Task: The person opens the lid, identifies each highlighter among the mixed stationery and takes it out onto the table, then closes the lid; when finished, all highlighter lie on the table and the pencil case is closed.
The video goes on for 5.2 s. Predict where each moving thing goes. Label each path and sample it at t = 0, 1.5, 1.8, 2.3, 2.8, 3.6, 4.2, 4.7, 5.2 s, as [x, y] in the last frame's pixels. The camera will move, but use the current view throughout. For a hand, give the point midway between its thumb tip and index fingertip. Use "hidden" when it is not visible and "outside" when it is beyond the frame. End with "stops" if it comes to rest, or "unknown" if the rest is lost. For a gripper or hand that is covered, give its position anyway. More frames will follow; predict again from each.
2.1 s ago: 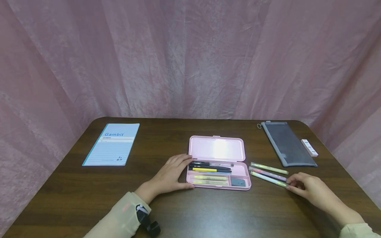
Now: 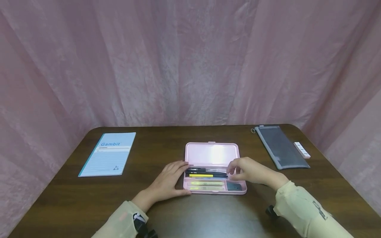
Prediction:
blue highlighter: [207, 178] [209, 178] [210, 178] [213, 176] [220, 171] [238, 167] [254, 172] [261, 176] [265, 182]
right hand: [227, 176] [220, 180] [220, 179] [223, 176] [231, 172] [250, 170] [265, 176] [274, 181] [279, 186]

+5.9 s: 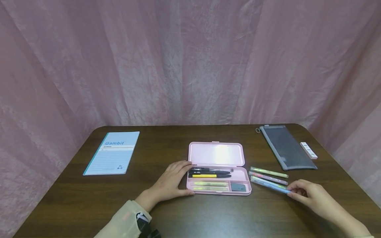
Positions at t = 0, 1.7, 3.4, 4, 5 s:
right hand: [285, 192] [283, 195] [237, 174] [223, 183] [220, 191]

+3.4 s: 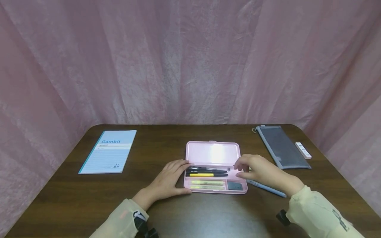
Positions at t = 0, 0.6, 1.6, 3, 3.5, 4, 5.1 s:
light green highlighter: [208, 187] [208, 187] [208, 187] [210, 187] [213, 182] [225, 174] [258, 180]
right hand: [234, 173] [220, 182] [217, 190] [219, 188] [225, 183] [238, 177] [269, 186]

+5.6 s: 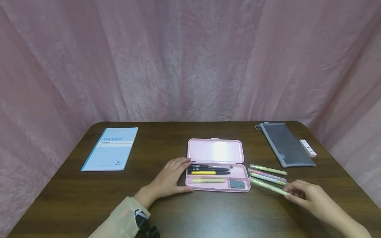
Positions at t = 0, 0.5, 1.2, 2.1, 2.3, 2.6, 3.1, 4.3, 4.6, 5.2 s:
right hand: [282, 193] [283, 196] [283, 198] [284, 195] [282, 189] [273, 179] [251, 170] [215, 181] stops

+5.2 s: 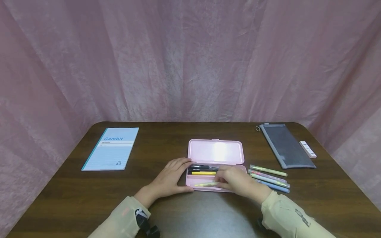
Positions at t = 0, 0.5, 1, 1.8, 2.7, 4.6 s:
pale yellow-green highlighter: [211, 184] [211, 183] [213, 182] [224, 170] [249, 161] [263, 164]
right hand: [214, 183] [215, 182] [219, 180] [232, 171] [255, 163] [268, 167]

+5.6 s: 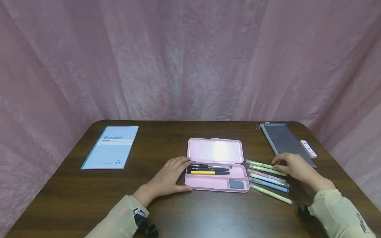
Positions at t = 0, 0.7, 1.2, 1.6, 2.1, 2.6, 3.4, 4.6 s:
right hand: [270, 166] [265, 161] [252, 156] [244, 156] [240, 157] [242, 155] [241, 156] [243, 145]

